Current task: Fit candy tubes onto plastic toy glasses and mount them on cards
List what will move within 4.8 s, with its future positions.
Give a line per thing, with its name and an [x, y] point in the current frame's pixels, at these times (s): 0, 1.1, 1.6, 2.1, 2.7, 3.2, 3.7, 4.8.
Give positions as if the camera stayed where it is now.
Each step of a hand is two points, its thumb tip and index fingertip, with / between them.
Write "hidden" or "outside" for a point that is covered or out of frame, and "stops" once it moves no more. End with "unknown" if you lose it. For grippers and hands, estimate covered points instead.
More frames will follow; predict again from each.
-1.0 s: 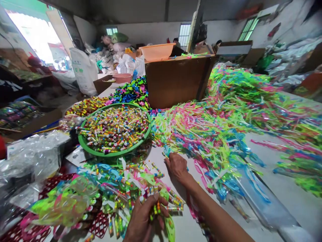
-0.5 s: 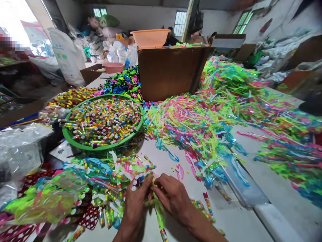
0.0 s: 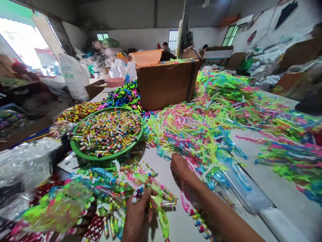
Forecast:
bunch of candy tubes: [141, 195] [144, 205] [143, 218] [146, 213] [136, 241] outside [121, 217] [124, 220]
blue toy glasses: hidden [183, 192] [183, 203] [181, 207] [171, 218] [179, 226] [142, 179] [100, 179]
pink toy glasses: [178, 184] [178, 184] [178, 184] [178, 184] [178, 184] [178, 184] [178, 184] [152, 205]
left hand: [152, 188]/[154, 190] [161, 205]/[159, 202] [160, 215]/[161, 208] [162, 218]/[160, 212] [153, 235]/[152, 241] outside [137, 203]/[137, 210] [141, 208]/[140, 205]
right hand: [173, 162]/[170, 160] [167, 201]/[165, 202] [165, 212]/[162, 215] [166, 211]/[162, 215] [155, 232]/[155, 238] [162, 239]/outside [166, 216]/[163, 208] [165, 208]/[153, 202]

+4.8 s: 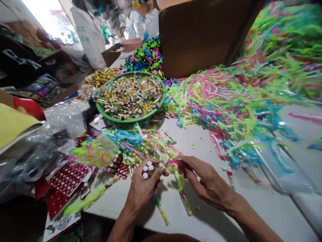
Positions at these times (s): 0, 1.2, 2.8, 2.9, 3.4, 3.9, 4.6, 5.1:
bunch of candy tubes: [148, 170] [162, 177] [168, 178] [170, 168] [163, 167] [142, 143] [169, 162] [169, 155]
pink toy glasses: [177, 164] [181, 177] hidden hidden [168, 135] [129, 118] hidden hidden
blue toy glasses: [180, 122] [180, 122] [180, 122] [180, 122] [180, 122] [180, 122] [184, 124] [208, 151]
left hand: [165, 164]/[162, 162] [176, 176]/[177, 173] [183, 160]/[179, 163] [183, 170]/[176, 174] [168, 150]/[168, 153] [141, 134]/[144, 127] [181, 157]/[181, 158] [185, 153]/[179, 145]
right hand: [189, 169]/[177, 162] [195, 181]/[184, 183] unknown

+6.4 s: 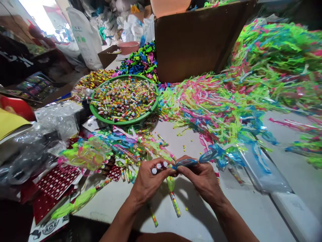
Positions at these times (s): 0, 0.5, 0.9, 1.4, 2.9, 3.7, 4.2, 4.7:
bunch of candy tubes: [159, 167] [161, 179] [157, 180] [161, 190] [134, 153] [156, 154] [159, 156] [158, 157]
blue toy glasses: [195, 160] [196, 175] [191, 170] [197, 181] hidden hidden hidden hidden
lime green toy glasses: hidden hidden hidden hidden [181, 120] [175, 160] [191, 155] [197, 150]
left hand: [175, 169]/[175, 167] [173, 180]/[173, 183] [172, 178]/[172, 182] [174, 188]/[174, 186] [145, 147]/[152, 157] [168, 150]/[168, 155] [168, 152]/[169, 150] [171, 153]/[169, 155]
right hand: [177, 166]/[176, 171] [177, 178]/[173, 181] [175, 176]/[173, 181] [177, 185]/[175, 185] [182, 126]/[178, 126] [176, 162]/[175, 158] [184, 160]/[181, 163] [181, 154]/[178, 156]

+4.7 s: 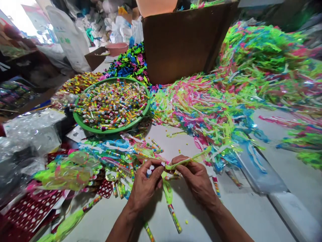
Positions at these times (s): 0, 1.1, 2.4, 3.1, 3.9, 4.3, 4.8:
bunch of candy tubes: [152, 169] [153, 190] [145, 196] [135, 167] [152, 181] [158, 193] [157, 189]
lime green toy glasses: [194, 159] [198, 179] [179, 177] hidden hidden hidden hidden
lime green toy glasses: hidden hidden hidden hidden [178, 170] [197, 163] [188, 170]
left hand: [166, 164]/[164, 165] [167, 186]/[171, 177] [160, 187]/[160, 185] [136, 156]/[144, 151] [167, 175]/[168, 180] [171, 180]/[173, 178] [167, 181]/[168, 173]
right hand: [177, 165]/[173, 166] [178, 182]/[172, 180] [164, 187]/[161, 183] [180, 134]/[174, 135] [172, 175]/[167, 171] [178, 166]/[175, 164] [177, 178]/[174, 177]

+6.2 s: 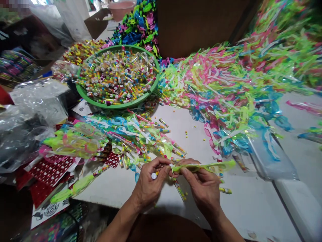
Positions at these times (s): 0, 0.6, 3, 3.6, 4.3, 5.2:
bunch of candy tubes: [155, 175] [151, 175] hidden hidden hidden [180, 178]
lime green toy glasses: [203, 166] [193, 167] hidden hidden hidden hidden
green toy glasses with white arms: hidden hidden hidden hidden [264, 161] outside
right hand: [182, 167]/[177, 174] [175, 165]/[171, 168] unknown

